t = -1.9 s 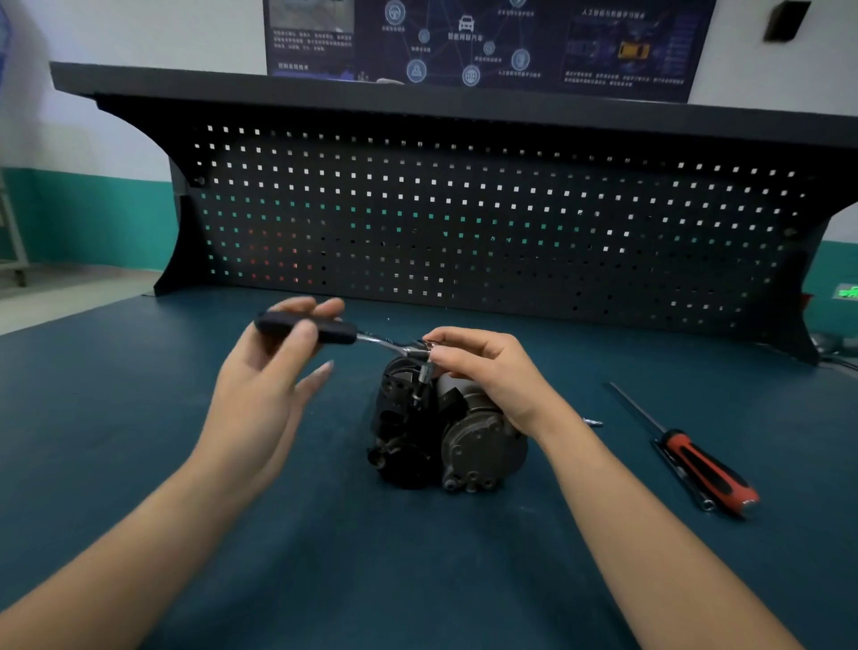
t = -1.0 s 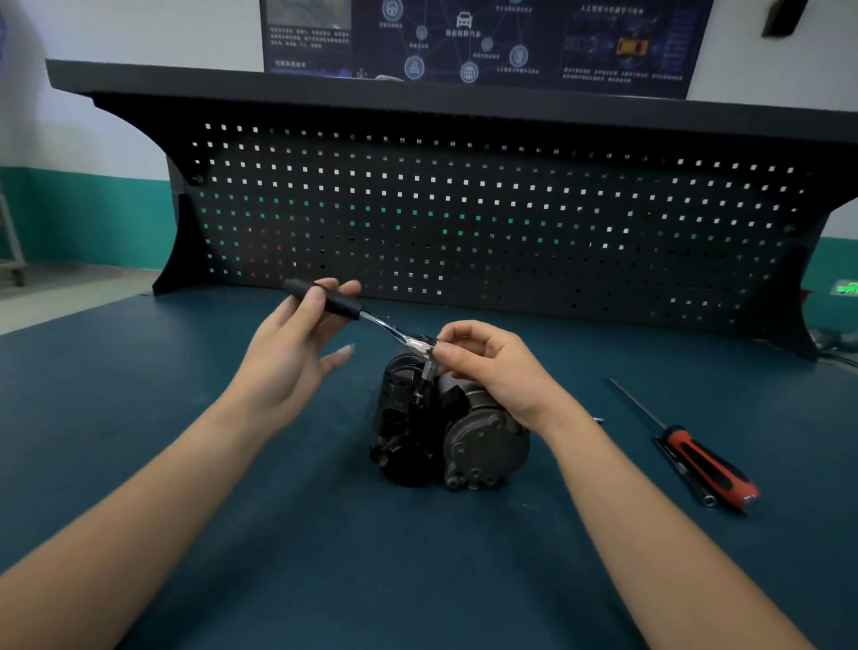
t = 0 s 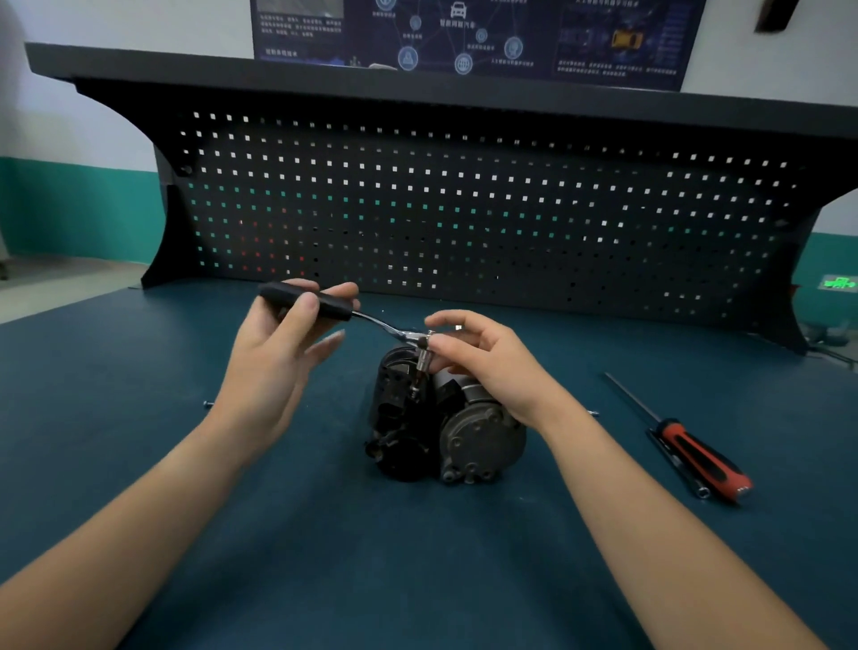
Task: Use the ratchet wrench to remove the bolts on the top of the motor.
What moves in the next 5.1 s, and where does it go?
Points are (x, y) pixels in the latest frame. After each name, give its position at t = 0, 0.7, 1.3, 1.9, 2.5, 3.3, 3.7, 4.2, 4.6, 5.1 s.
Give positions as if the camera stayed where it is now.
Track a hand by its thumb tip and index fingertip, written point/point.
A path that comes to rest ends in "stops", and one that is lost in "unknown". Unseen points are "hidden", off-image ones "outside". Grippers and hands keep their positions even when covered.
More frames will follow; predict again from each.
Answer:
ratchet wrench with black handle: (349, 312) (352, 309) (353, 332) (413, 377) (355, 305) (354, 306) (381, 333) (359, 310) (366, 317) (391, 342)
left hand: (317, 292)/(317, 290) (318, 284)/(323, 283) (315, 320)/(320, 304) (435, 408)/(405, 369) (329, 285)/(329, 284) (328, 287)/(329, 278) (382, 344)/(371, 317) (313, 285)/(327, 276) (311, 285)/(328, 278) (368, 354)/(363, 329)
right hand: (425, 339)/(420, 326) (421, 343)/(417, 344) (427, 352)/(422, 339) (435, 346)/(418, 333) (428, 340)/(423, 331) (430, 345)/(429, 320) (435, 352)/(430, 332) (428, 347)/(420, 324) (426, 349)/(418, 330) (434, 352)/(422, 334)

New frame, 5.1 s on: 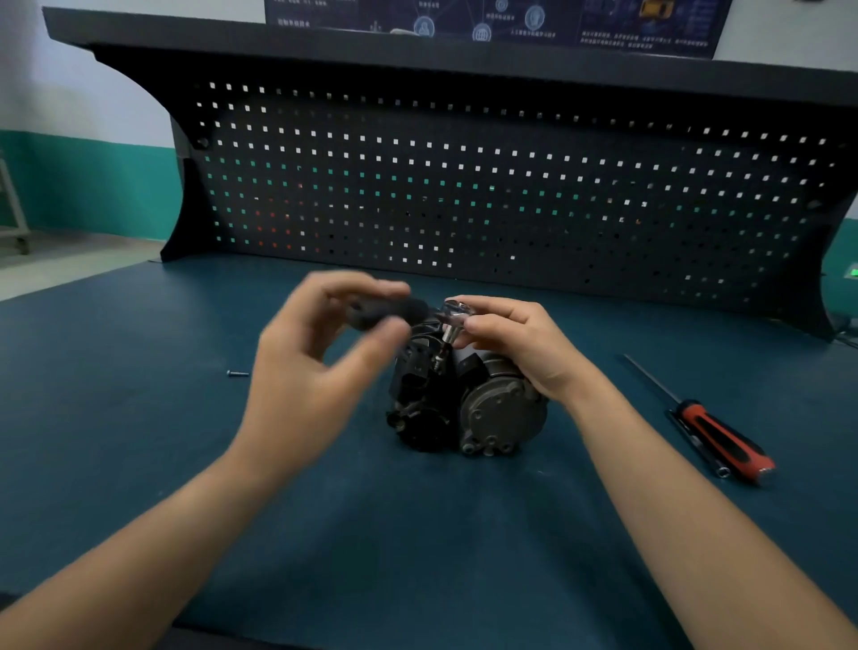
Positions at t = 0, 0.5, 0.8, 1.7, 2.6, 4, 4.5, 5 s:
ratchet wrench with black handle: (418, 311) (407, 302) (392, 287) (420, 317) (419, 333) (394, 304) (366, 285) (376, 275)
left hand: (401, 318)/(397, 292) (364, 282)/(364, 264) (346, 250)/(352, 235) (419, 338)/(410, 306) (426, 357)/(405, 322) (369, 300)/(330, 289) (317, 262)/(309, 258) (323, 242)/(311, 238)
right hand: (457, 325)/(445, 305) (430, 341)/(431, 337) (436, 346)/(435, 342) (432, 340)/(443, 339) (431, 317)/(449, 349) (430, 312)/(441, 344) (430, 319)/(447, 355) (431, 320)/(443, 348)

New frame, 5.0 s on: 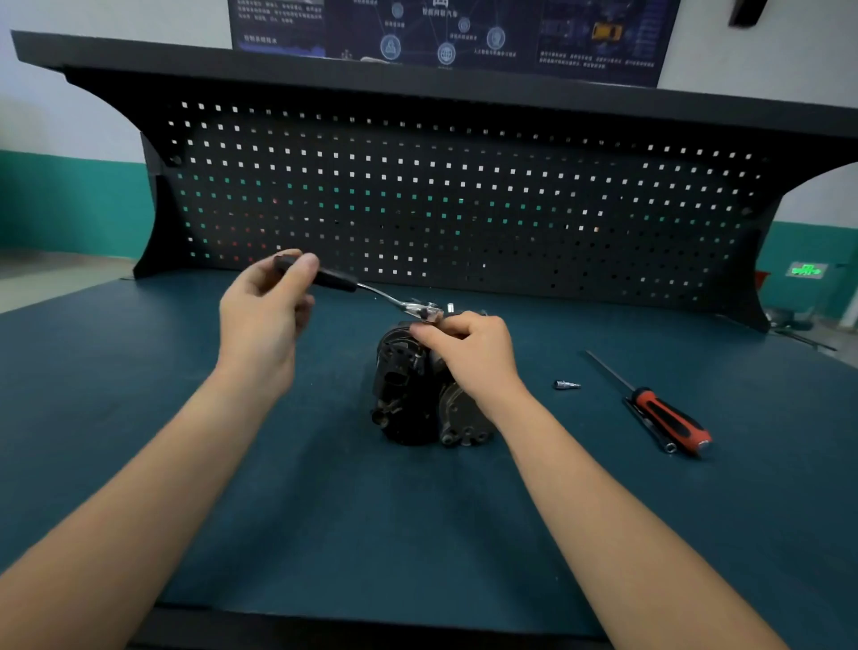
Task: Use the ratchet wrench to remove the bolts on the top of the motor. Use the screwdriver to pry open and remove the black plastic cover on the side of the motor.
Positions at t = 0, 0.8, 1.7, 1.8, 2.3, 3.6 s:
ratchet wrench with black handle: (358, 284) (358, 288) (108, 348) (23, 365) (51, 399) (317, 434)
small silver bolt: hidden hidden (304, 330) (236, 368) (210, 386) (217, 390)
socket with dark bit: hidden hidden (149, 383) (40, 397) (65, 459) (297, 496)
left hand: (309, 256)/(299, 253) (305, 260)/(314, 265) (83, 335)/(71, 331) (34, 364)/(15, 360) (53, 363)/(56, 367) (314, 375)/(292, 405)
right hand: (409, 323)/(421, 348) (404, 328)/(424, 352) (301, 331)/(302, 332) (247, 363)/(247, 363) (216, 378)/(225, 380) (654, 411)/(677, 445)

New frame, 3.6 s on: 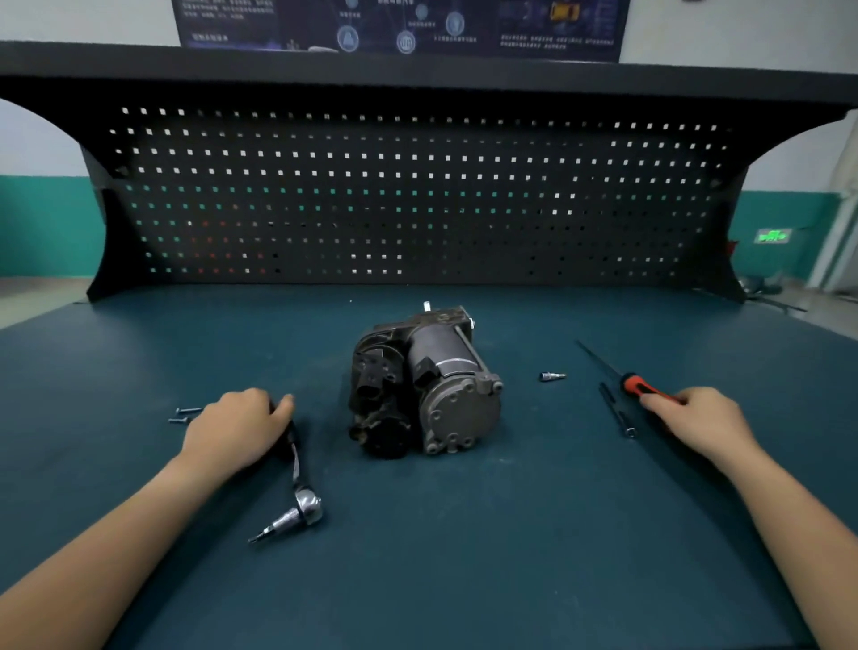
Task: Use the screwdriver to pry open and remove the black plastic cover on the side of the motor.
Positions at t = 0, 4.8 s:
black plastic cover with metal plug: (375, 373) (422, 383)
right hand: (642, 397)/(667, 430) (412, 377)/(407, 346)

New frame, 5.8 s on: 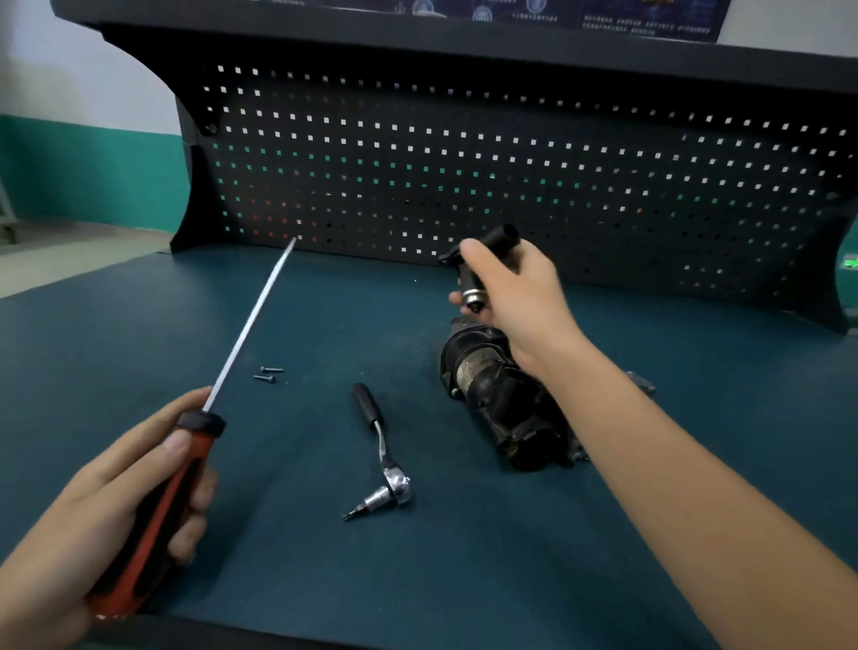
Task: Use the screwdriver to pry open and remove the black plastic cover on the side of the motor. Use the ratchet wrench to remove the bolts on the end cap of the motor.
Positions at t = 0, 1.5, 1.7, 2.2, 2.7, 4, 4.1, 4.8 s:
ratchet wrench with black handle: (379, 436) (379, 436) (379, 436) (379, 436) (379, 436) (339, 383) (336, 380) (466, 311)
grey and black motor: (512, 395) (512, 395) (512, 395) (563, 382) (520, 376) (567, 360) stops
red and black screwdriver: (196, 432) (452, 382) (674, 417) (771, 428) (756, 414) (769, 431) stops
black plastic cover with metal plug: (477, 263) (275, 338) stops
socket with dark bit: (370, 503) (370, 503) (370, 503) (370, 503) (370, 503) (277, 462) (271, 459) (529, 359)
short silver bit socket: (630, 374) (630, 374) (630, 374) (630, 374) (630, 374) hidden hidden (546, 463)
left hand: (163, 431)/(202, 400) (478, 399)/(497, 373) (585, 413)/(615, 407) (550, 427)/(508, 321) (472, 408)/(454, 319) unknown
right hand: (462, 243)/(468, 250) (433, 432)/(433, 370) (661, 439)/(637, 382) (767, 434)/(751, 433) (727, 407)/(733, 397) (610, 367)/(603, 364) (613, 366)/(605, 362) (482, 366)/(473, 413)

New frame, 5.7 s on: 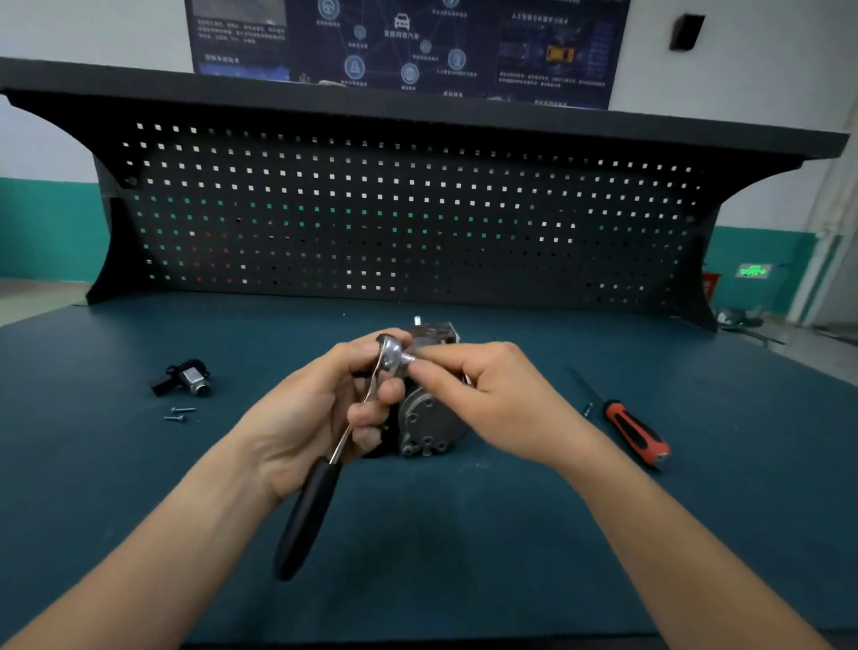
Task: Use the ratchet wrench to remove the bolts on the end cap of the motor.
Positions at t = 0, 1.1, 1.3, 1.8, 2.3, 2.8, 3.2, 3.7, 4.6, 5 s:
ratchet wrench with black handle: (342, 445) (300, 451) (307, 452) (337, 459) (327, 466) (322, 472) (360, 488) (416, 458) (375, 436) (387, 431)
socket with dark bit: (409, 360) (559, 406) stops
short silver bit socket: hidden hidden (505, 366) (391, 395) (388, 392) (391, 397) (410, 409) (454, 438) (415, 415) (425, 405)
left hand: (382, 351)/(409, 351) (331, 372)/(366, 358) (320, 373)/(335, 353) (372, 379)/(374, 383) (359, 381)/(368, 391) (384, 392)/(378, 401) (384, 393)/(411, 470) (439, 455)/(421, 442) (393, 439)/(384, 441) (396, 434)/(383, 442)
right hand: (410, 364)/(404, 383) (554, 361)/(559, 379) (501, 361)/(505, 314) (389, 403)/(382, 383) (388, 399)/(380, 380) (387, 403)/(397, 382) (400, 426)/(424, 400) (471, 414)/(471, 398) (417, 403)/(418, 431) (410, 407)/(399, 425)

